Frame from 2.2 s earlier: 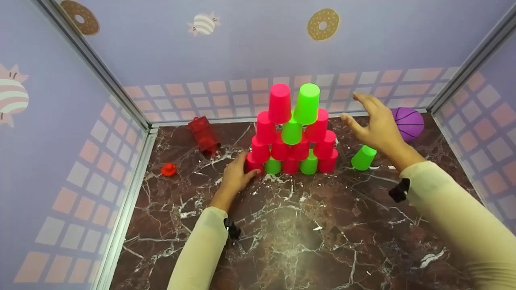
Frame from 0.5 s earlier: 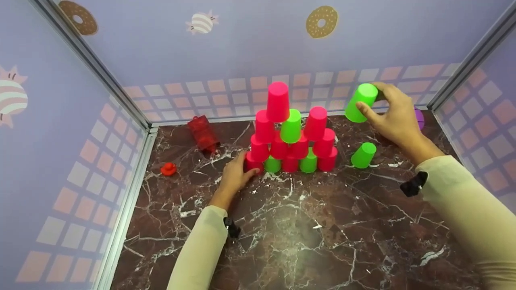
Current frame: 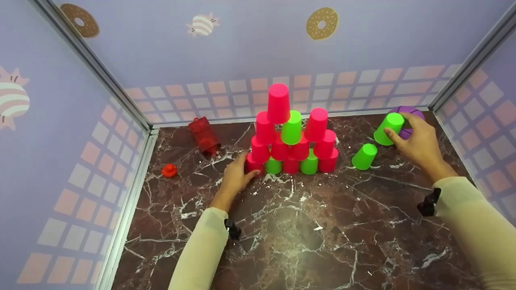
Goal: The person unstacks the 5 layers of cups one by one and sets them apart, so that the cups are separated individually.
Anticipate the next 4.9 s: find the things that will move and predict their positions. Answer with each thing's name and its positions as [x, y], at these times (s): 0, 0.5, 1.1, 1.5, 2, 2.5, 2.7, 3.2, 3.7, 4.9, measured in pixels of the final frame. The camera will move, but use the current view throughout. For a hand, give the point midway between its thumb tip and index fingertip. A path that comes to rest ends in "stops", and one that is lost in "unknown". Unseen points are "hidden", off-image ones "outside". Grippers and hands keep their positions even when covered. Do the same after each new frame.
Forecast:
green plastic cup: [389, 129] [386, 150] [382, 156] stops
pink plastic cup: [279, 104] [279, 104] [279, 104] [279, 104] [279, 104] [279, 104] [279, 104] [279, 103] [279, 103] [383, 114]
right hand: [388, 120] [387, 142] [385, 149] [384, 143] [353, 106] [292, 96] [283, 94] [274, 92] [275, 94] [383, 105]

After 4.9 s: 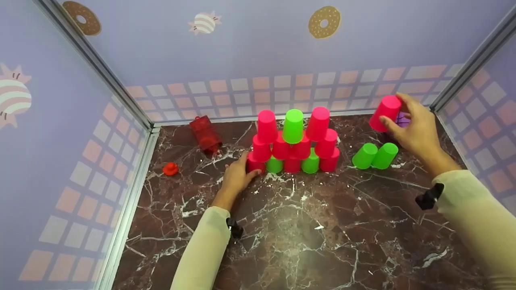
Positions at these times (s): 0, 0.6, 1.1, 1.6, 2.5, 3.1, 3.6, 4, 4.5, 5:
pink plastic cup: [385, 114] [414, 139] [405, 155] stops
pink plastic cup: [318, 124] [318, 124] [318, 124] [318, 124] [318, 124] [318, 124] [318, 124] [318, 124] [318, 123] [354, 127]
right hand: [385, 104] [416, 129] [405, 147] [403, 149] [406, 150] [407, 150] [385, 121] [328, 113] [318, 112] [355, 117]

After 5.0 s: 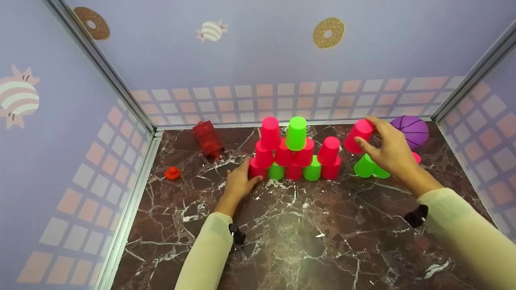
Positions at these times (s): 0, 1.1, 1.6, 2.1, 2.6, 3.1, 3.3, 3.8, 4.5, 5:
pink plastic cup: [358, 136] [375, 173] [371, 182] stops
green plastic cup: [296, 134] [296, 134] [296, 134] [296, 134] [296, 134] [296, 133] [297, 133] [315, 129] [361, 138] [396, 156]
right hand: [357, 126] [375, 165] [372, 173] [372, 163] [330, 131] [295, 125] [294, 125] [315, 122] [359, 131] [397, 148]

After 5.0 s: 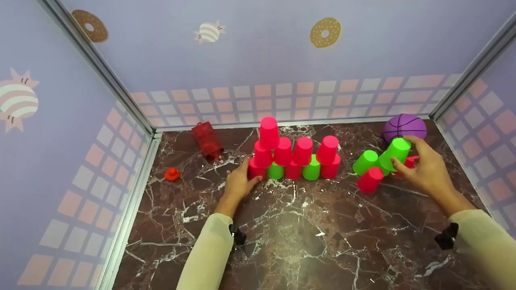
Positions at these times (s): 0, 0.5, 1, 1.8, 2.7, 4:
green plastic cup: [394, 154] [396, 170] [391, 179] stops
pink plastic cup: [268, 133] [268, 133] [268, 133] [268, 133] [268, 133] [296, 128]
right hand: [395, 146] [396, 162] [392, 174] [367, 139] [271, 123] [292, 119]

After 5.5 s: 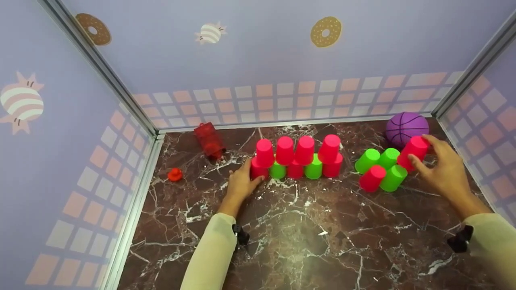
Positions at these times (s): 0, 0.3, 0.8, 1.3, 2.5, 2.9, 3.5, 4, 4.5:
pink plastic cup: [413, 153] [424, 159] [418, 173] [414, 179] [418, 176] stops
pink plastic cup: [329, 149] [329, 149] [329, 149] [329, 149] [329, 149] [329, 148] [334, 147] [359, 160] [375, 180]
right hand: [413, 144] [424, 150] [419, 164] [416, 171] [339, 137] [327, 140] [333, 141] [358, 152] [375, 172]

